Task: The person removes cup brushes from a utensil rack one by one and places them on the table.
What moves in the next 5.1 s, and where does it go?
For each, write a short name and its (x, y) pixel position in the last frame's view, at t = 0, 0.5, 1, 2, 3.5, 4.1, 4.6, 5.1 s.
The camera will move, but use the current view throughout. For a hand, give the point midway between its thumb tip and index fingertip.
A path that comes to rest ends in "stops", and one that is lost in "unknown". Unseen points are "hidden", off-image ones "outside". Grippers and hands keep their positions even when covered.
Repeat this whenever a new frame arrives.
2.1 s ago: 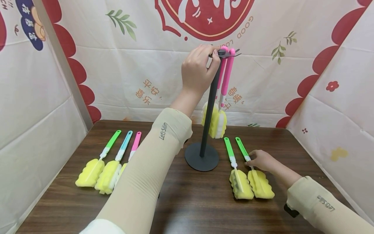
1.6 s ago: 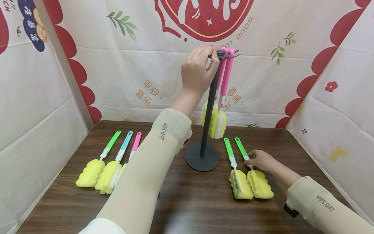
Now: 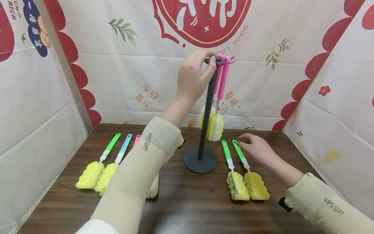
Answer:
pink-handled yellow sponge cup brush: (221, 101) (221, 101) (221, 101) (221, 101) (221, 101) (221, 101) (221, 101) (213, 106)
left hand: (221, 56) (230, 57) (232, 60) (225, 58) (214, 56) (213, 54) (210, 55) (210, 55)
right hand: (243, 141) (241, 133) (242, 119) (238, 116) (226, 122) (226, 124) (224, 128) (219, 129)

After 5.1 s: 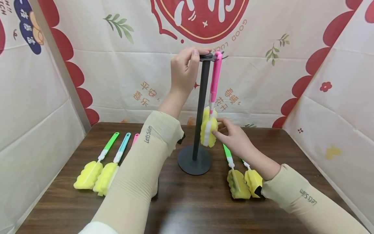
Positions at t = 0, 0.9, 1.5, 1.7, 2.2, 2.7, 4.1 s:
pink-handled yellow sponge cup brush: (213, 102) (213, 101) (215, 102) (215, 102) (218, 101) (221, 103) (231, 118)
right hand: (219, 126) (218, 127) (221, 127) (221, 127) (222, 127) (224, 129) (238, 141)

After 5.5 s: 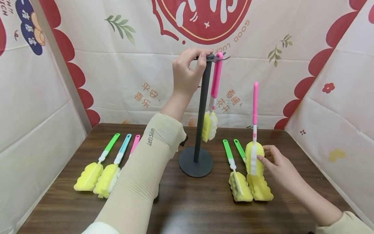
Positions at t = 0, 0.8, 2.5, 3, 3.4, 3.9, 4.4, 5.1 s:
pink-handled yellow sponge cup brush: (255, 130) (265, 136) (268, 153) (268, 157) (267, 160) (266, 163) stops
right hand: (264, 153) (277, 157) (284, 166) (284, 168) (283, 171) (282, 173) stops

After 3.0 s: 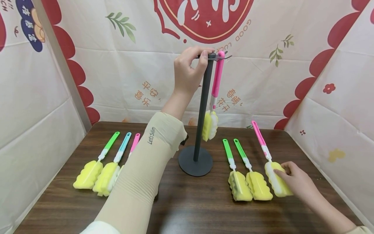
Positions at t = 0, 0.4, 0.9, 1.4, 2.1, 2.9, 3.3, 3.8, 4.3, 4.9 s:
pink-handled yellow sponge cup brush: (268, 157) (268, 160) (266, 163) (266, 165) stops
right hand: (284, 168) (283, 171) (282, 173) (280, 174) (281, 174) (281, 173) (280, 172) (279, 170) (270, 167) (257, 162)

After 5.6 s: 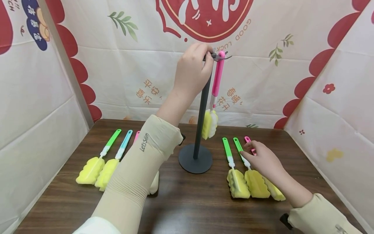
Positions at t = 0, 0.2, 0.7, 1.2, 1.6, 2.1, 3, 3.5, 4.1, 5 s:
pink-handled yellow sponge cup brush: (213, 97) (213, 97) (213, 97) (213, 97) (213, 97) (213, 97) (217, 103) stops
left hand: (218, 53) (217, 53) (214, 53) (211, 52) stops
right hand: (248, 150) (244, 145) (236, 140) (231, 133) (226, 131) (223, 126) (216, 123) (217, 125) (219, 127) (222, 126)

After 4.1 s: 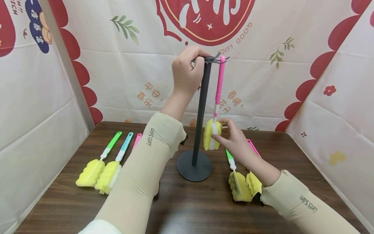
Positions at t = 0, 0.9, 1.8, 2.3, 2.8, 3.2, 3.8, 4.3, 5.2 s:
pink-handled yellow sponge cup brush: (217, 105) (219, 103) (226, 104) (231, 109) (236, 113) (246, 117) (250, 124) (253, 129) (262, 136)
right hand: (221, 129) (224, 128) (229, 128) (234, 133) (242, 136) (252, 140) (259, 148) (263, 151) (273, 156)

